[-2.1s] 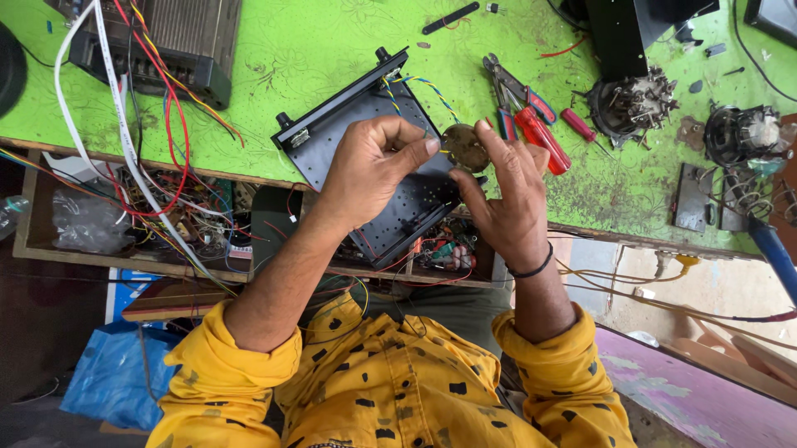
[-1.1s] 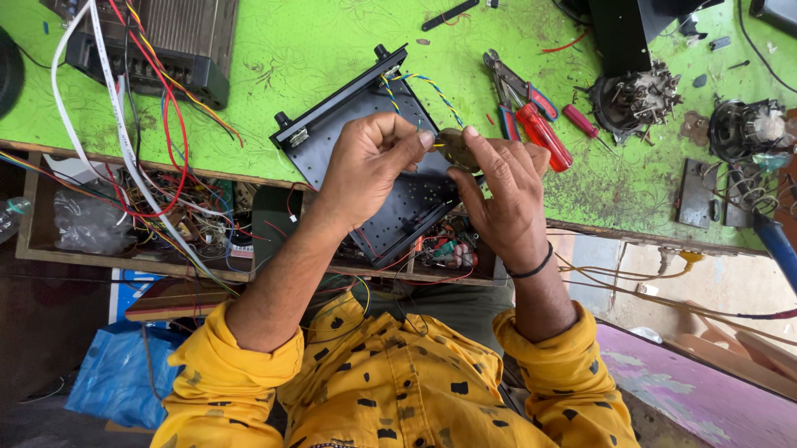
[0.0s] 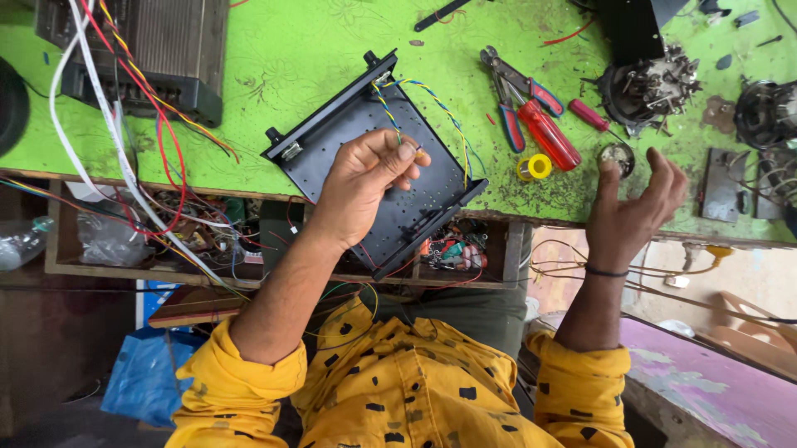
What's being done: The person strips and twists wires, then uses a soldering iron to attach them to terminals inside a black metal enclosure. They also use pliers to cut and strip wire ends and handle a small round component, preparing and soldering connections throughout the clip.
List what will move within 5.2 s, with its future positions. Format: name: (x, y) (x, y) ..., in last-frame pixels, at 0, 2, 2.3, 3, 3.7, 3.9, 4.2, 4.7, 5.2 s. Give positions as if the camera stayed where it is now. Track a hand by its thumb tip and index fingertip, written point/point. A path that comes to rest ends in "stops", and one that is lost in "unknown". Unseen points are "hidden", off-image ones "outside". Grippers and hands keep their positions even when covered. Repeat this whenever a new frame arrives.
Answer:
blue-handled soldering iron: (791, 218) outside (765, 228) (648, 249) (651, 254) (598, 227) (536, 202) (522, 203) (523, 202)
twisted blue and yellow wire pair: (394, 122) (394, 138) (392, 140) (394, 141) (396, 142) (398, 139) (389, 135) stops
left hand: (407, 149)/(416, 158) (424, 179)/(422, 167) (421, 176)/(419, 167) (424, 178)/(421, 170) (426, 178)/(425, 170) (422, 175)/(420, 171) (406, 174)/(400, 175) (419, 186)/(414, 180) (421, 188)/(418, 179)
right hand: (603, 168)/(643, 154) outside/(793, 240) unknown

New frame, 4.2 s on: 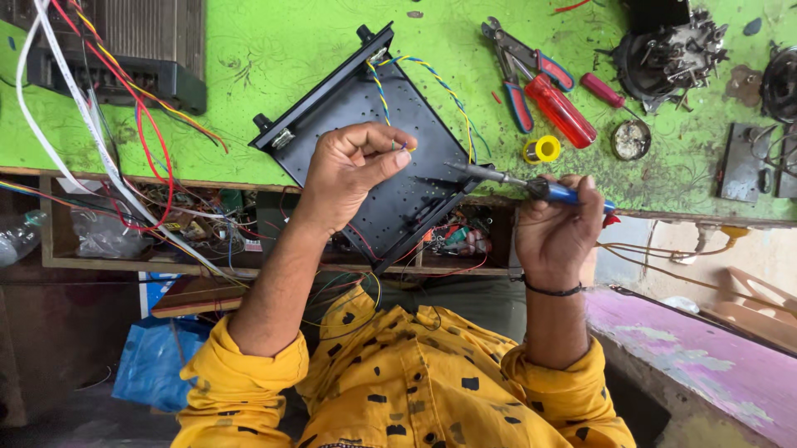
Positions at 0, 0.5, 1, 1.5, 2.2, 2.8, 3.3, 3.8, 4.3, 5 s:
blue-handled soldering iron: (545, 189) (535, 191) (534, 190) (534, 189) (535, 191) (533, 191) (533, 190) (534, 191) (534, 190) (576, 196)
left hand: (405, 159)/(399, 159) (419, 171)/(414, 164) stops
right hand: (593, 182)/(575, 184) (587, 181)/(568, 185) (588, 181)/(566, 185) (590, 181)/(567, 185) (588, 184)/(565, 188) (585, 184)/(563, 187) (584, 183)/(563, 185) (588, 186)/(565, 188) (586, 185)/(565, 186) (638, 202)/(620, 201)

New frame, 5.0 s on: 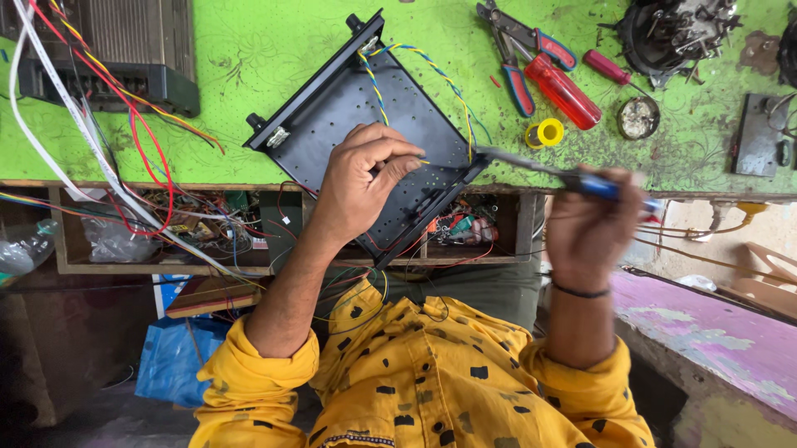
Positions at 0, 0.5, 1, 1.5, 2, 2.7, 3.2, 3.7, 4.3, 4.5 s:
blue-handled soldering iron: (580, 183) outside outside outside stops
black metal enclosure: (370, 137) (370, 137) (370, 137) (370, 137) (377, 139) (337, 159) (338, 142) (370, 117) (370, 101) (386, 93)
twisted blue and yellow wire pair: (384, 116) (376, 100) (305, 59) (331, 111) (331, 111) (375, 131) (459, 132) (473, 136) (486, 148) (486, 144)
left hand: (419, 165)/(418, 153) (359, 128)/(362, 123) (230, 52)/(243, 58) (229, 185)/(219, 177) (370, 250)/(368, 214) (313, 239)/(284, 176) (292, 202)/(270, 147) (279, 149)/(275, 124) (308, 116)/(253, 82) (321, 125)/(256, 94)
right hand: (644, 186)/(626, 186) outside outside (534, 203)/(559, 173) (470, 190)/(451, 168) (396, 166)/(398, 120) (475, 174)/(470, 151) (470, 193)/(478, 159) (506, 194)/(499, 180) (502, 204)/(508, 184)

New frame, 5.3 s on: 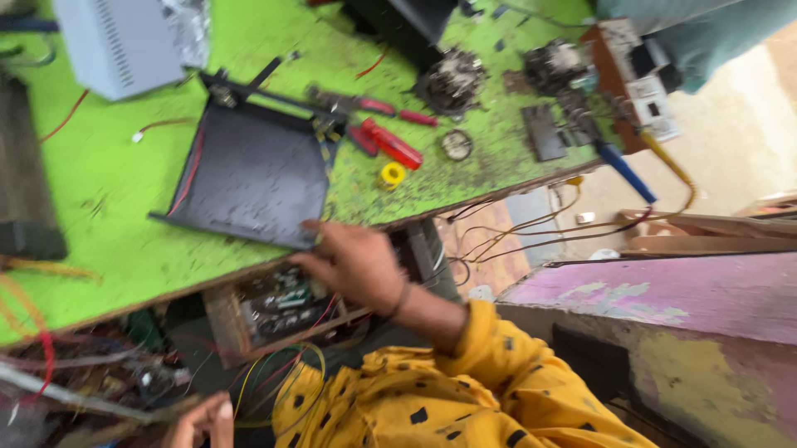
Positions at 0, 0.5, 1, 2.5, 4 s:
bunch of thin yellow, green and dark wires: (284, 371) (284, 371) (268, 388) (290, 367) (334, 273)
left hand: (227, 375)/(219, 370) (239, 390)/(223, 379) (235, 408)/(221, 403) (279, 403)/(277, 381) (296, 285)/(300, 258)
right hand: (303, 267)/(310, 229) (413, 291)/(431, 302) (321, 387)/(310, 369) (325, 336)/(317, 336) (344, 278)/(334, 294)

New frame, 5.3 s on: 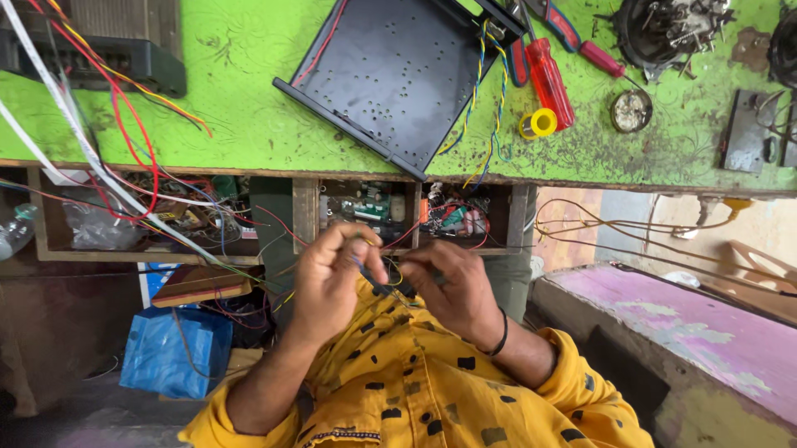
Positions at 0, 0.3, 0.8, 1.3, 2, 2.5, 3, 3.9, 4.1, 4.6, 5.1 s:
red and blue handled pliers: (537, 21) (537, 21) (537, 21) (537, 21) (537, 21) (537, 21) (537, 21) outside outside (449, 249) (413, 253)
bunch of thin yellow, green and dark wires: (386, 266) (371, 275) (390, 252) (398, 252) (400, 253) (402, 254) (400, 252) (367, 247) (371, 248) (390, 247) (393, 253)
left hand: (369, 240)/(383, 241) (332, 228)/(347, 227) (386, 222)/(391, 215) (396, 230)/(396, 230) (408, 247)/(401, 242) (401, 247)/(395, 247) (401, 255)/(396, 253) (368, 233)/(368, 231) (372, 228)/(372, 226) (399, 224)/(398, 217) (399, 233)/(398, 225)
right hand: (399, 272)/(400, 264) (408, 261)/(406, 250) (400, 259)/(401, 247) (406, 241)/(409, 214) (420, 232)/(419, 233) (428, 229)/(425, 228) (415, 250)/(413, 247) (564, 9)/outside outside (443, 278)/(442, 246) (414, 282)/(418, 255)

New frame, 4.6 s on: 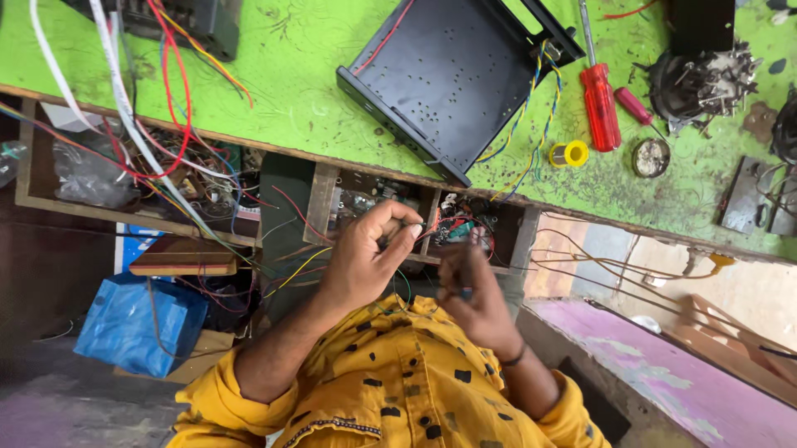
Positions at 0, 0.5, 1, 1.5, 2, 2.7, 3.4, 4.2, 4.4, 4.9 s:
red and blue handled pliers: (468, 261) (433, 260) (431, 261) (432, 262) (432, 272) (563, 222) (636, 75) stops
bunch of thin yellow, green and dark wires: (403, 250) (405, 257) (403, 258) (405, 260) (397, 266) (383, 256) (440, 203) (440, 213) (441, 213) (444, 221)
left hand: (417, 230)/(415, 223) (415, 239)/(414, 230) (415, 238)/(413, 231) (415, 239)/(414, 234) (415, 244)/(408, 243) (389, 218)/(390, 220) (441, 188)/(453, 178) (450, 202)/(453, 205) (450, 201)/(455, 208) (444, 229)/(455, 223)
right hand: (447, 290)/(451, 258) (418, 289)/(426, 263) (417, 288)/(427, 273) (420, 285)/(435, 285) (423, 303)/(421, 282) (527, 214)/(548, 206) (479, 203)/(488, 180) (465, 205)/(469, 188) (465, 201)/(463, 187) (474, 211)/(471, 207)

